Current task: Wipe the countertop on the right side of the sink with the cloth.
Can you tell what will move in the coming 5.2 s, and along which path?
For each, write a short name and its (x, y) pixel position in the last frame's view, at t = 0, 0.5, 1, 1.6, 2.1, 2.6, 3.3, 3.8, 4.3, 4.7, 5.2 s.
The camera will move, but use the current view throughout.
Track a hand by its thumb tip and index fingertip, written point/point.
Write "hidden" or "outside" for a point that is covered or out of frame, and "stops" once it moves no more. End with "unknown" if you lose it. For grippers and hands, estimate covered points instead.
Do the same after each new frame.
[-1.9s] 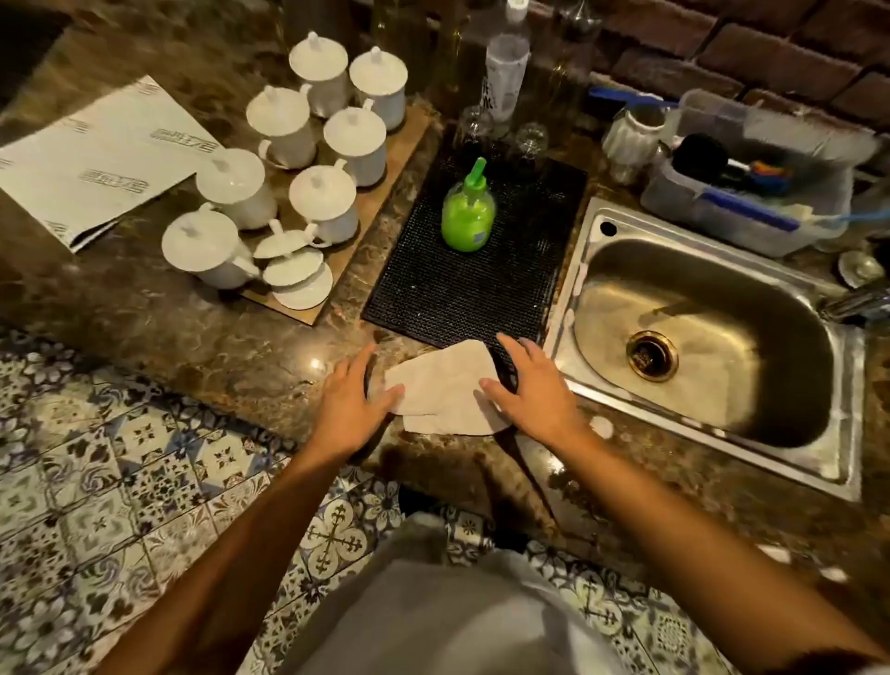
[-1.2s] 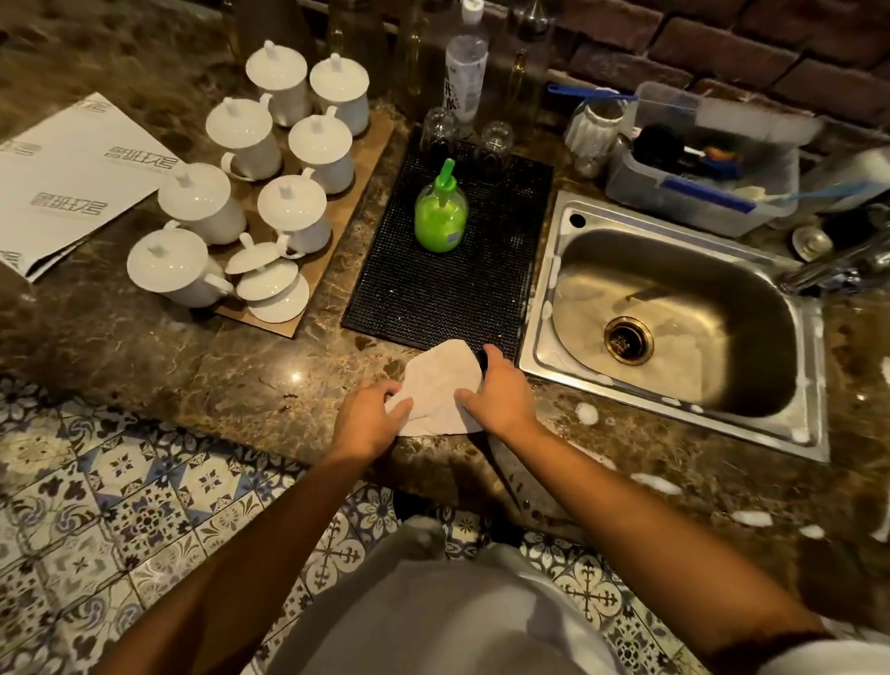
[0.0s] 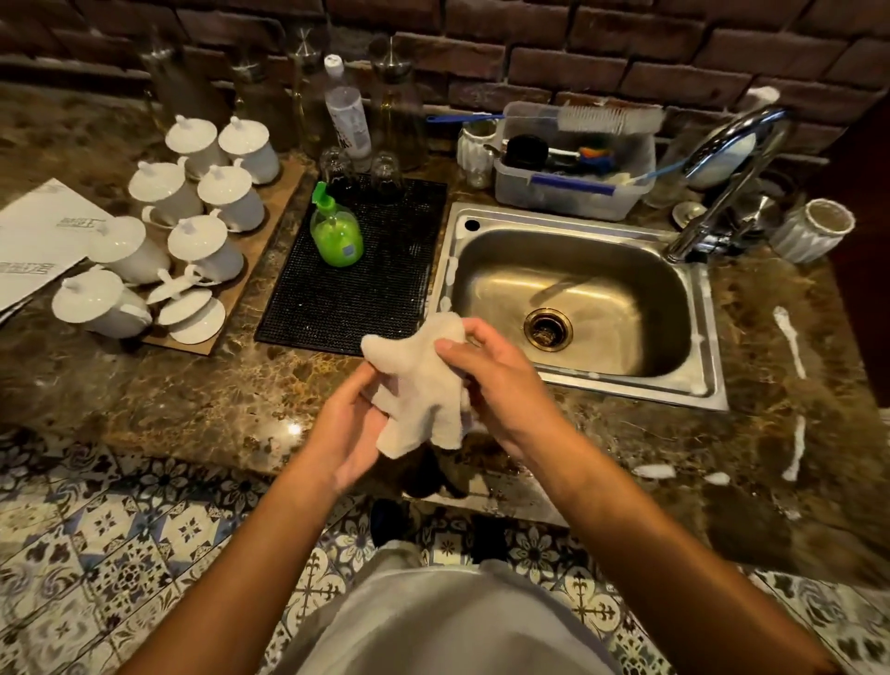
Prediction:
white cloth: (420, 384) (527, 436) (467, 489) (419, 511) (529, 465) (527, 435) (471, 400) (445, 405) (398, 399) (506, 441) (416, 409)
left hand: (379, 361)/(411, 363) (476, 385)/(496, 382) (422, 432)/(429, 425) (381, 471)/(381, 453) (492, 480)/(488, 464) (492, 463)/(489, 457) (392, 417)/(391, 411) (329, 409)/(292, 396) (327, 408)/(292, 395) (330, 403)/(291, 395) (330, 401)/(291, 395)
right hand: (436, 348)/(434, 342) (565, 394)/(513, 398) (501, 439)/(481, 450) (459, 489)/(445, 474) (555, 422)/(537, 429) (543, 404)/(536, 386) (475, 391)/(468, 376) (427, 429)/(423, 391) (380, 427)/(368, 394) (487, 469)/(475, 430) (395, 433)/(383, 399)

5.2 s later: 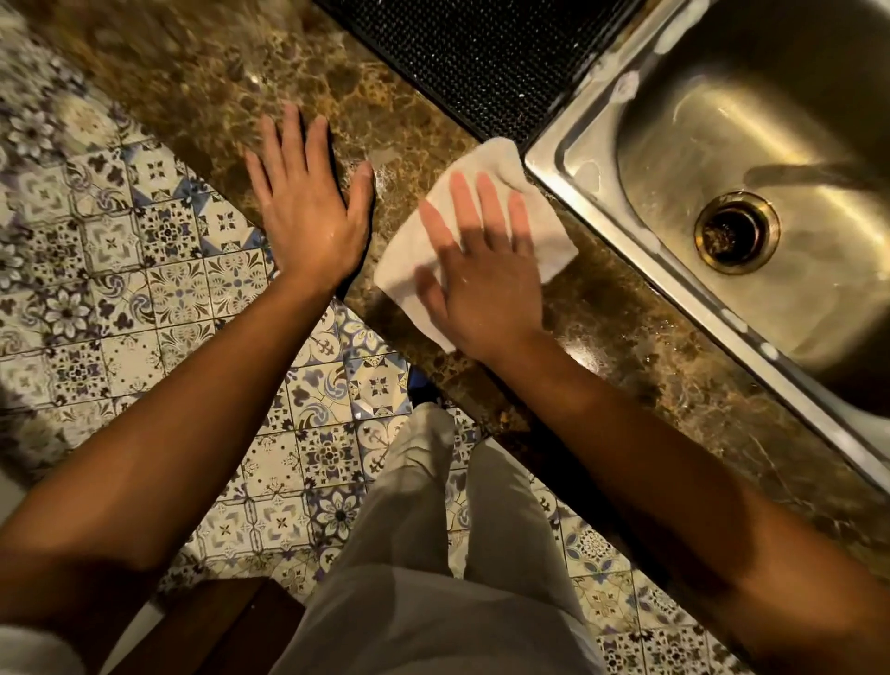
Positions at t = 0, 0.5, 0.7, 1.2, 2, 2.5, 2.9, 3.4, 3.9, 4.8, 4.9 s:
white cloth: (473, 245) (530, 335) (571, 386) (482, 257) (634, 423) (539, 279) (614, 404) (605, 384) (574, 326) (644, 378) (639, 375)
left hand: (359, 157)/(309, 115) (360, 159)/(310, 115) (359, 161)/(310, 118) (360, 163)/(312, 118) (421, 208)/(383, 154) (422, 211)/(386, 156) (423, 211)/(385, 157) (421, 209)/(383, 155) (435, 218)/(390, 153) (540, 308)/(513, 252) (534, 311)/(508, 255)
right hand: (426, 260)/(436, 199) (484, 354)/(495, 294) (519, 408)/(529, 345) (435, 277)/(446, 212) (576, 430)/(601, 368) (484, 288)/(504, 229) (559, 415)/(580, 355) (547, 383)/(572, 321) (520, 346)/(533, 287) (593, 375)/(615, 319) (588, 374)/(611, 317)

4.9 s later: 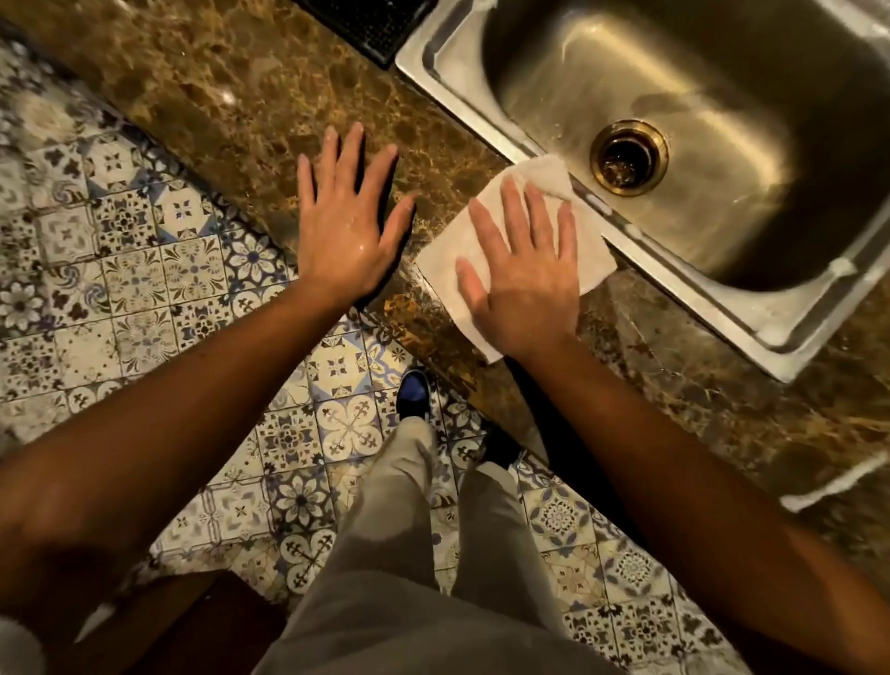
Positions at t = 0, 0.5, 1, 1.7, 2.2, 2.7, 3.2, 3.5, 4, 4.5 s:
white cloth: (515, 255) (603, 381) (562, 296) (642, 406) (593, 311) (657, 423) (598, 325) (659, 436) (717, 442) (657, 411)
left hand: (406, 191)/(384, 143) (410, 191)/(388, 141) (446, 221)/(431, 176) (462, 224)/(431, 171) (475, 235)/(453, 178) (512, 257)/(497, 201) (513, 257)/(500, 202) (532, 275)/(531, 226) (579, 283)/(574, 228) (577, 278)/(573, 229)
right hand: (465, 255)/(484, 200) (555, 378)/(587, 325) (510, 300)/(529, 246) (588, 399)/(616, 343) (548, 309)/(570, 256) (605, 414)/(641, 365) (548, 333)/(566, 273) (608, 437)/(637, 383) (671, 415)/(719, 374) (610, 409)/(640, 355)

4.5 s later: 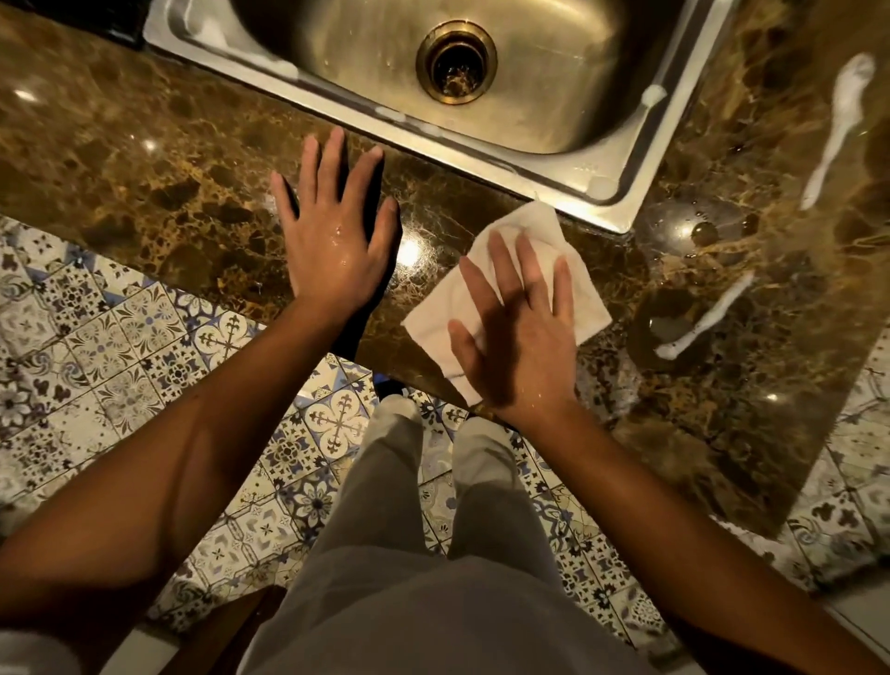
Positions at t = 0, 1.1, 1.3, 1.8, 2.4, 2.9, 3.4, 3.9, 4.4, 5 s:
white cloth: (506, 303) (580, 373) (646, 418) (720, 347) (721, 425) (672, 310) (677, 429) (683, 280) (673, 415) (574, 317)
left hand: (384, 196)/(369, 148) (527, 240)/(543, 172) (540, 268)/(564, 197) (556, 268)/(561, 196) (549, 260)/(558, 196) (553, 262)/(559, 198) (549, 256)/(557, 195) (544, 247)/(560, 198) (472, 257)/(479, 199) (429, 262)/(428, 201)
right hand: (458, 315)/(475, 254) (536, 357)/(587, 316) (615, 382)/(672, 356) (683, 319)/(738, 283) (678, 399)/(724, 357) (626, 294)/(658, 245) (631, 418)/(675, 372) (631, 272)/(663, 216) (626, 401)/(666, 350) (521, 304)/(588, 261)

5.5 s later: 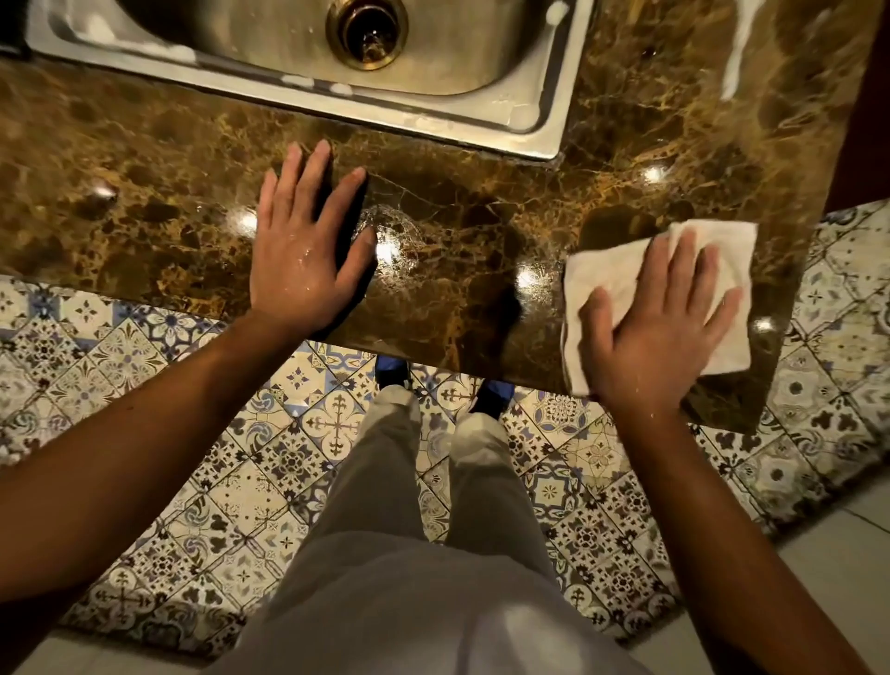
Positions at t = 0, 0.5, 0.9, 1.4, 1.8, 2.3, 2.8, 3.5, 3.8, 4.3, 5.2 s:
white cloth: (658, 305) (506, 301) (675, 346) (715, 323) (711, 330) (707, 330) (709, 315) (746, 219) (782, 197) outside (740, 152)
left hand: (366, 222)/(349, 162) (368, 226)/(354, 164) (368, 223)/(353, 163) (452, 198)/(445, 131) (581, 147)/(577, 68) (560, 156)/(566, 89) (543, 148)/(560, 88) (582, 121)/(563, 58) (584, 131)/(570, 41) (595, 108)/(557, 39) (589, 115)/(553, 43)
right hand: (607, 288)/(673, 239) (458, 304)/(501, 247) (637, 327)/(682, 275) (684, 296)/(740, 256) (673, 303)/(736, 263) (664, 306)/(735, 263) (668, 293)/(738, 250) (714, 197)/(751, 150) (779, 168)/(772, 132) outside (695, 151)/(717, 99)

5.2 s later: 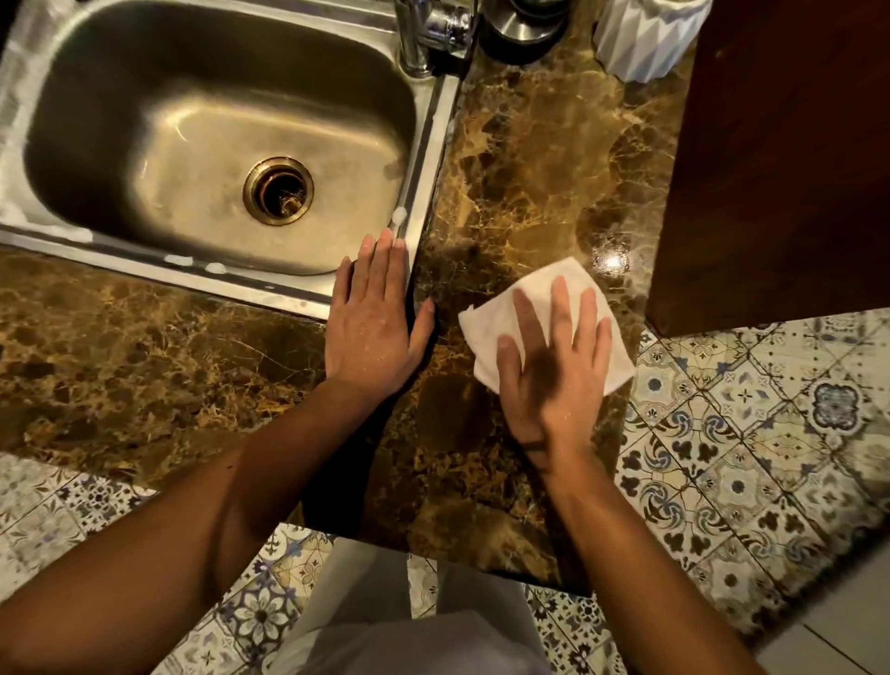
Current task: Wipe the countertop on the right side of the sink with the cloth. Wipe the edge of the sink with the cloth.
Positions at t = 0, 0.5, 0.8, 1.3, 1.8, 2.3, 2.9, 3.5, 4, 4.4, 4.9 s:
white cloth: (548, 334) (559, 287) (565, 170) (562, 301) (553, 407) (546, 186) (548, 423) (541, 309) (523, 253) (566, 357) (618, 386)
left hand: (425, 296)/(392, 239) (420, 292)/(390, 238) (418, 294)/(389, 238) (417, 291)/(393, 241) (415, 291)/(391, 237) (415, 292)/(391, 238) (416, 293)/(394, 241) (415, 291)/(390, 239) (411, 292)/(392, 241) (412, 293)/(395, 241) (450, 312)/(440, 281)
right hand: (510, 332)/(528, 288) (507, 293)/(539, 251) (516, 176)/(541, 135) (515, 314)/(529, 269) (507, 417)/(527, 365) (499, 197)/(521, 154) (504, 434)/(521, 382) (494, 315)/(516, 277) (479, 268)/(493, 227) (543, 359)/(542, 326) (633, 357)/(628, 328)

